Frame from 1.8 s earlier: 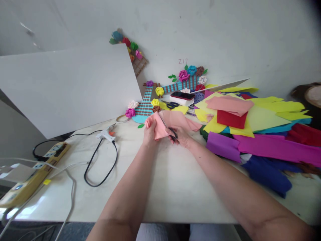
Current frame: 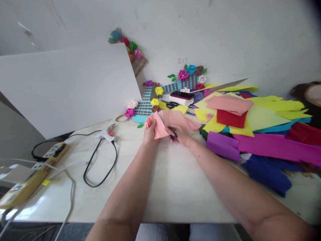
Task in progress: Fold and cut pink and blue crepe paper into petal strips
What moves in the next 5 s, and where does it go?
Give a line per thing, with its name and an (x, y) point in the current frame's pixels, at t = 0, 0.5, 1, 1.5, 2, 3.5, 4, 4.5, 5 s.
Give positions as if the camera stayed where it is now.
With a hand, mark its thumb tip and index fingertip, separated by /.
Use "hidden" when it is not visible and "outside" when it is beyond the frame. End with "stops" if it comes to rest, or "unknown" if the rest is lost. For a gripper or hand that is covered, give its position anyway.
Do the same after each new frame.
black-handled scissors: (169, 130) (169, 129) (169, 130) (170, 129) (169, 129) (169, 127) (169, 127) (169, 126) (173, 123)
right hand: (165, 129)/(168, 133) (164, 129)/(168, 133) (165, 128)/(169, 133) (164, 129)/(169, 132) (164, 128)/(169, 132) (164, 128)/(169, 131) (164, 127)/(169, 131) (165, 126)/(170, 130) (169, 123)/(171, 127)

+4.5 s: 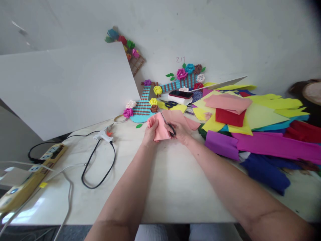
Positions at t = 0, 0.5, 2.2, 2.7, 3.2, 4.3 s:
black-handled scissors: (168, 126) (172, 123) (166, 140) stops
folded peach-pink crepe paper: (160, 128) (157, 126) (148, 125) hidden hidden (161, 124)
long peach-pink crepe paper strip: (182, 120) (182, 120) (178, 122) (177, 123) (236, 98) (243, 120)
left hand: (158, 120)/(159, 120) (154, 118)/(154, 118) (146, 121)/(145, 122) unknown
right hand: (163, 126)/(168, 129) (167, 122)/(170, 127) (169, 131)/(170, 129) (188, 123)/(188, 122) (217, 108)/(219, 108) (169, 125)/(172, 129)

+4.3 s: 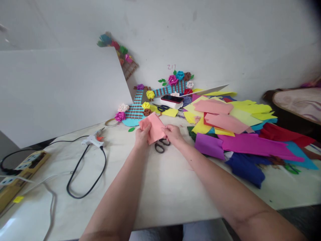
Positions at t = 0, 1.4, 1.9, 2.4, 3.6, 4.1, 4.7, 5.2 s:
black-handled scissors: (160, 144) (173, 126) stops
folded peach-pink crepe paper: (154, 127) (144, 123) (145, 123) (145, 123) (122, 127) (121, 126) (118, 130) (118, 130)
left hand: (152, 123)/(151, 124) (139, 121)/(141, 125) unknown
right hand: (162, 128)/(164, 132) (176, 130)/(172, 126) (176, 130)/(172, 130) (173, 129)/(173, 130) stops

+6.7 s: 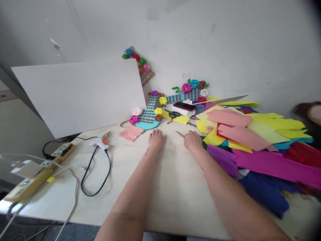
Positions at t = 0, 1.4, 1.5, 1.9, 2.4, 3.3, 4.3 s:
black-handled scissors: (183, 135) (179, 131) (179, 130) (184, 133) (189, 131) (179, 135) (201, 137)
left hand: (165, 135)/(161, 132) (163, 133)/(162, 130) (163, 131)/(162, 129) (161, 129)/(162, 128) (163, 130)/(164, 132) (163, 129)/(164, 131) (174, 137)/(175, 129)
right hand: (186, 137)/(186, 138) (183, 137)/(179, 135) (181, 137)/(177, 136) (172, 140)/(170, 142) (181, 135)/(179, 136) (175, 135)/(173, 136) (182, 133)/(180, 132)

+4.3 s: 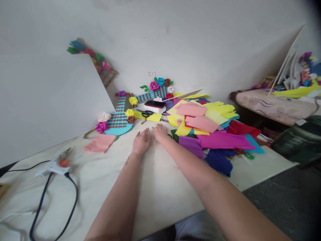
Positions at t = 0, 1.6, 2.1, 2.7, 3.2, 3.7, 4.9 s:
folded purple crepe paper: (191, 145) hidden (170, 130) (165, 133) (165, 131) (167, 127) (163, 129)
left hand: (150, 138)/(149, 129) (164, 129)/(164, 132) (166, 124)/(170, 128) (165, 128)/(161, 129) (162, 126)/(160, 128) (164, 129)/(162, 128) (163, 128)/(161, 128)

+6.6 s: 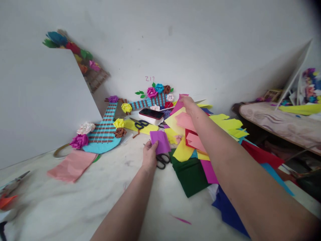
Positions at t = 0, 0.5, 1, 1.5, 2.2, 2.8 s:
bright pink crepe paper: (180, 104) (176, 107) (174, 119) (172, 121) (170, 129) (169, 129)
left hand: (159, 141)/(157, 141) (159, 141)/(156, 141) (158, 141)/(155, 141) (156, 143)/(151, 136) stops
right hand: (179, 100)/(178, 95) (179, 95)/(177, 91) (178, 106)/(177, 102) (183, 114)/(181, 107) (182, 127)/(178, 121) (174, 132)/(173, 131)

